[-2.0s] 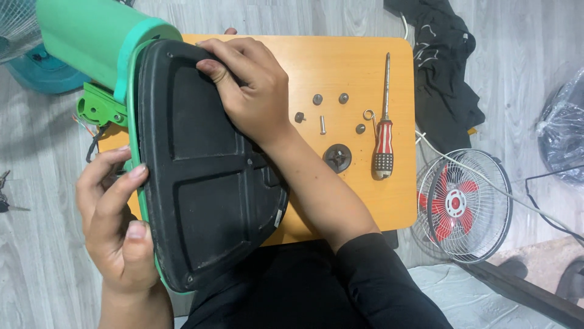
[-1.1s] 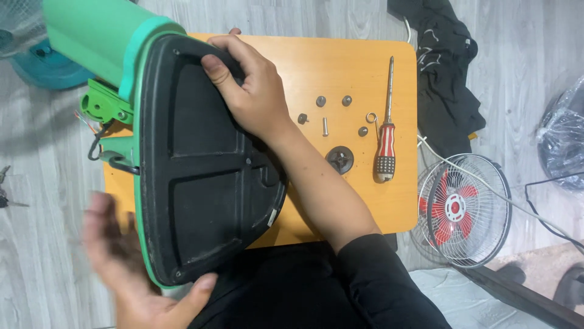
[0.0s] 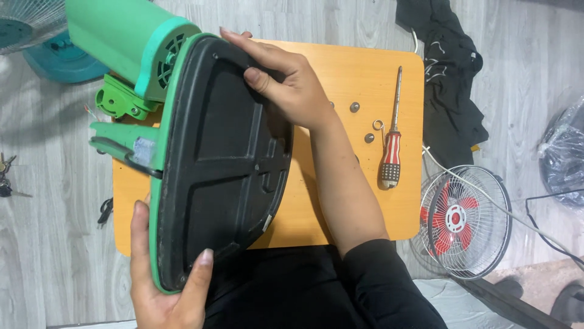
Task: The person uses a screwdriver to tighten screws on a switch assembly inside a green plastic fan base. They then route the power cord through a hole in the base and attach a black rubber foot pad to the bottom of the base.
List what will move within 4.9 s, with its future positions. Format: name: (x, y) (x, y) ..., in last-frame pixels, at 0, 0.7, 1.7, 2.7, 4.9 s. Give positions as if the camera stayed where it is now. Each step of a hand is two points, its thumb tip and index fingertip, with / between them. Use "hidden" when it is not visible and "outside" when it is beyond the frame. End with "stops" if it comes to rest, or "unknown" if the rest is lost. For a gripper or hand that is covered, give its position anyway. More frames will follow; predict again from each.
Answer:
green fan base with black bottom: (212, 160) (207, 159) (215, 169) (234, 170) (220, 171)
screwdriver with flag-pattern handle: (394, 133) (394, 133) (394, 133) (400, 129) (432, 173)
left hand: (207, 262)/(145, 207) (209, 250)/(126, 211) (230, 288)/(204, 287) (213, 298)/(186, 249) (289, 317)/(281, 305)
right hand: (241, 76)/(228, 40) (252, 55)/(228, 57) (269, 63)/(259, 55) (384, 169)/(411, 152) (494, 196)/(485, 194)

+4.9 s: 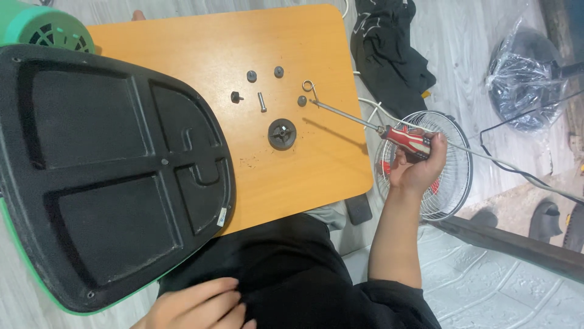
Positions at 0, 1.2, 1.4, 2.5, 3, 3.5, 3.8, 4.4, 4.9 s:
screwdriver with flag-pattern handle: (379, 130) (378, 125) (391, 148) (340, 110) (332, 109) (336, 202) (337, 207) (456, 235) (405, 255)
black rubber foot pad with screw: (302, 101) (302, 101) (302, 101) (302, 101) (302, 109) (248, 274) (262, 280) (250, 227) (258, 227)
left hand: (250, 315)/(242, 304) (269, 257)/(283, 252) (275, 260)/(289, 255) (265, 257)/(280, 251) (267, 260)/(281, 253) (278, 280)/(282, 242) (278, 276)/(290, 270) (251, 222)/(259, 222) (260, 226)/(267, 223)
right hand: (441, 138)/(433, 138) (436, 135)/(428, 132) (449, 152)/(440, 150) (319, 117)/(324, 97) (314, 111)/(318, 104) (289, 271)/(279, 262) (294, 272)/(283, 267) (533, 231)/(541, 239) (528, 308)/(509, 260)

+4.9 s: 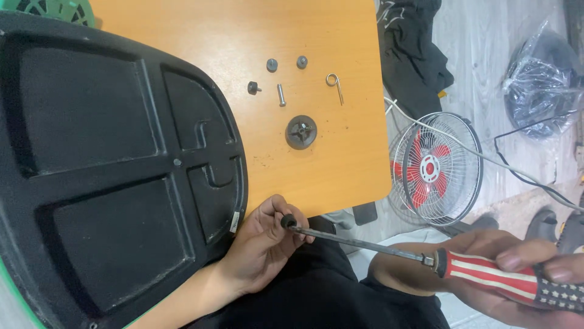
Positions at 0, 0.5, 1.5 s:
screwdriver with flag-pattern handle: (433, 261) (418, 271) (464, 283)
black rubber foot pad with screw: (288, 221) (294, 214) (269, 271)
left hand: (281, 219)/(287, 217) (286, 214)/(290, 213) (283, 259)/(275, 246)
right hand: (569, 328)/(549, 276) (515, 320)/(544, 316) (497, 287)/(507, 262)

